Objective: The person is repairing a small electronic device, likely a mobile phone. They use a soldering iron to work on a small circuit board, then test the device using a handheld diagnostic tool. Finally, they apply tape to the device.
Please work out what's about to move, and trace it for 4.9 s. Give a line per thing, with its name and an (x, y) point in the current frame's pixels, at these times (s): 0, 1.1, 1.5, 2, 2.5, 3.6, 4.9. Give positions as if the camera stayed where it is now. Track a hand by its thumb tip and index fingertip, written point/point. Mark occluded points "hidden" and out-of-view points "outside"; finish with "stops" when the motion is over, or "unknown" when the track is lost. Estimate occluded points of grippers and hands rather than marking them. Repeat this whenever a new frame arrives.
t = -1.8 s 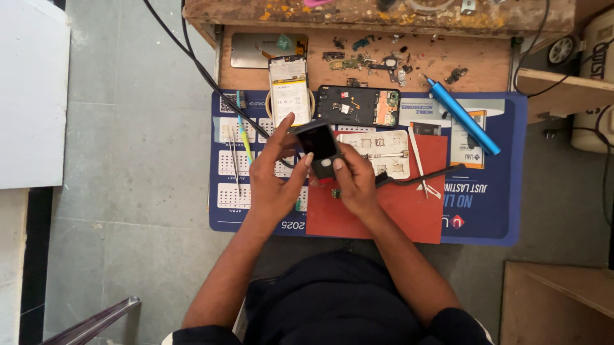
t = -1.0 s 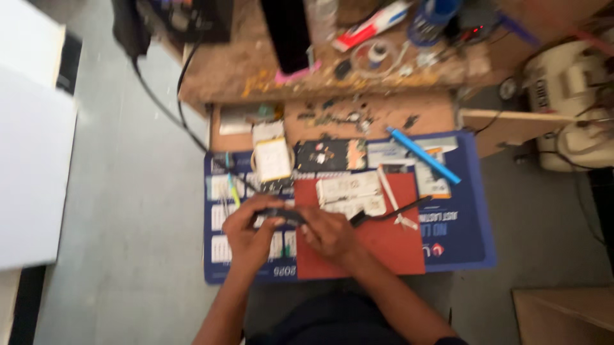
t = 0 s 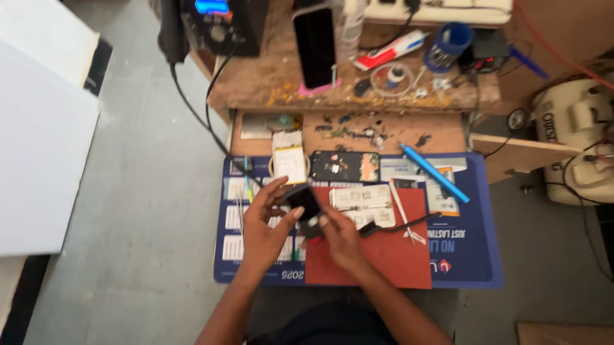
black Nokia keypad phone: (307, 210) (316, 208) (316, 209) (316, 210) (301, 205) (291, 204) (308, 202)
left hand: (301, 213)/(287, 181) (308, 217)/(298, 176) (308, 218)/(297, 177) (307, 219)/(297, 178) (297, 209)/(277, 172) (304, 219)/(271, 168) (313, 224)/(287, 170)
right hand: (321, 217)/(309, 206) (329, 212)/(315, 201) (329, 213)/(314, 199) (328, 216)/(315, 203) (313, 243)/(315, 197) (323, 222)/(326, 218) (323, 223)/(316, 200)

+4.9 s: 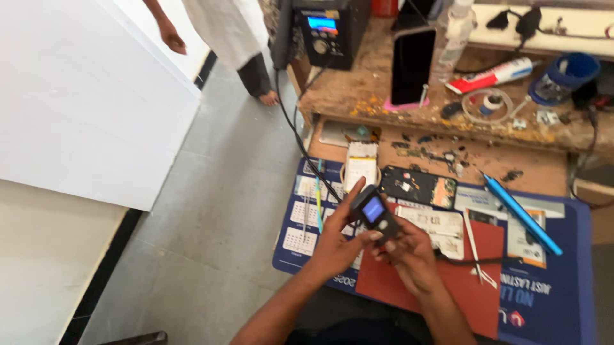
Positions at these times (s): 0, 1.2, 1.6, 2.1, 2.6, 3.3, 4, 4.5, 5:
black Nokia keypad phone: (377, 217) (394, 210) (389, 211) (387, 210) (388, 214) (390, 215) (387, 211) (387, 212) (356, 228)
left hand: (381, 239)/(364, 182) (384, 236)/(382, 220) (382, 240)/(379, 226) (383, 241)/(383, 226) (384, 245)/(383, 228) (384, 247)/(386, 228) (381, 243)/(381, 228) (381, 244)/(380, 228) (359, 216)/(347, 197)
right hand: (388, 241)/(383, 217) (396, 235)/(400, 213) (399, 239)/(401, 216) (393, 241)/(399, 215) (393, 242)/(398, 217) (392, 244)/(398, 219) (391, 243)/(397, 217) (393, 244)/(397, 219) (371, 257)/(372, 230)

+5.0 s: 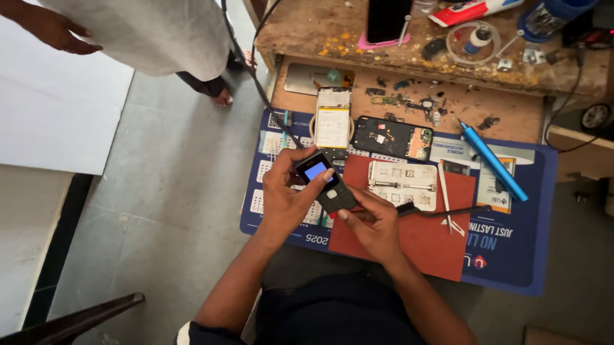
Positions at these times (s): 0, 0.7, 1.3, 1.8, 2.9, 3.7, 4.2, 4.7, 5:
black Nokia keypad phone: (325, 183) (351, 171) (364, 187) (347, 188) (344, 188) (355, 193) stops
black cleaning brush: (438, 212) (438, 212) (435, 215) (432, 216) (427, 214) (396, 178) (410, 178) (404, 178) (401, 180)
left hand: (328, 171)/(315, 150) (348, 199)/(332, 146) (365, 212)/(360, 187) (353, 210)/(344, 190) (350, 211)/(341, 187) (352, 217)/(342, 165) (353, 218)/(341, 165) (353, 218)/(343, 170) (353, 218)/(343, 169)
right hand: (341, 212)/(342, 184) (352, 204)/(356, 177) (438, 201)/(450, 192) (431, 222)/(443, 208) (407, 219)/(407, 199) (369, 181)/(360, 171) (375, 177)/(370, 166) (371, 174)/(367, 168) (369, 176)/(364, 168)

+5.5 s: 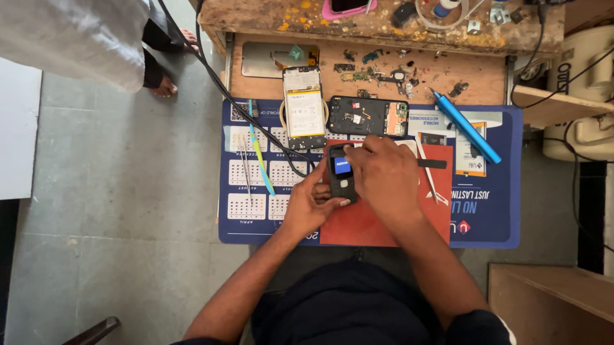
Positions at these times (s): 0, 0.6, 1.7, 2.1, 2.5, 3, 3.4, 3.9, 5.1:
black Nokia keypad phone: (342, 173) (343, 175) (323, 156) (255, 87) (192, 62) (163, 77) (291, 174) (338, 213) (338, 212)
black cleaning brush: (395, 158) (398, 154) (480, 133) (470, 137) (469, 142) (470, 153) (465, 170) stops
roll of masking tape: (304, 114) (304, 114) (304, 114) (304, 114) (304, 114) (304, 114) (304, 114) (304, 114) (315, 168)
left hand: (345, 201)/(326, 154) (345, 202)/(326, 154) (328, 178)/(315, 146) (265, 115)/(239, 78) (190, 73)/(191, 54) (177, 91)/(151, 67) (291, 176)/(275, 158) (333, 212)/(317, 188) (300, 168)/(307, 162)
right hand: (357, 156)/(354, 153) (357, 155)/(354, 149) (454, 129)/(463, 115) (451, 137)/(458, 124) (455, 135)/(461, 123) (461, 154)/(468, 131) (406, 148)/(410, 130) (324, 145)/(309, 129) (330, 179)/(317, 150)

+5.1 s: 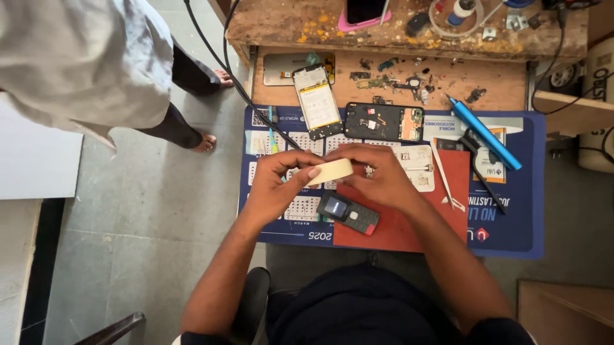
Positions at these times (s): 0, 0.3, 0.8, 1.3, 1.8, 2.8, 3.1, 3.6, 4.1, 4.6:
roll of masking tape: (329, 172) (337, 177) (358, 158) (357, 158) (350, 161) (362, 209) (359, 194) (372, 183) (360, 227) (398, 201)
small piece of masking tape: hidden hidden hidden hidden hidden hidden hidden hidden (286, 160) (265, 60)
left hand: (314, 170)/(321, 165) (331, 196)/(333, 169) (347, 184)/(338, 169) (333, 174)/(333, 165) (325, 175)/(323, 167) (341, 200)/(340, 193) (334, 181)/(333, 179) (349, 197)/(343, 192) (305, 158)/(301, 159) (272, 55)/(262, 45)
right hand: (343, 182)/(331, 153) (362, 184)/(347, 164) (365, 181)/(371, 167) (364, 183)/(364, 171) (357, 186)/(359, 170) (369, 182)/(358, 160) (352, 211)/(357, 156) (356, 199)/(355, 185) (335, 258)/(329, 249) (370, 233)/(373, 221)

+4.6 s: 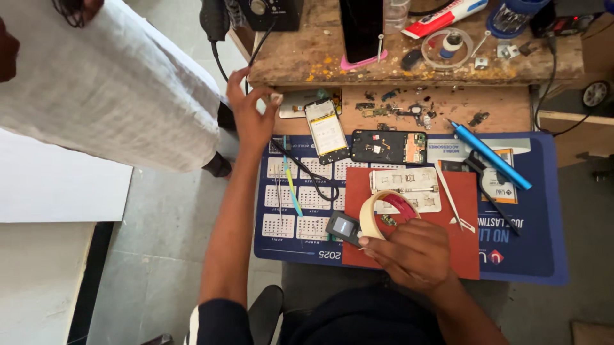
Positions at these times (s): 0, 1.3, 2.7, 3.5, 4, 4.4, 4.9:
roll of masking tape: (390, 218) (389, 192) (324, 272) (334, 153) stops
small piece of masking tape: (276, 99) (290, 80) stops
small piece of masking tape: hidden hidden (239, 163) (365, 216) (434, 199) (404, 209) (369, 217)
left hand: (282, 94)/(274, 87) (349, 164)/(351, 149) (262, 162)/(249, 168) (359, 214)/(354, 208) (361, 257)/(362, 232) (362, 246)/(354, 224) (357, 246)/(360, 231)
right hand: (365, 249)/(366, 237) (385, 210)/(412, 156) (312, 287)/(308, 282) (363, 225)/(364, 209) (431, 212)/(439, 196) (379, 247)/(398, 208) (360, 243)/(378, 212)

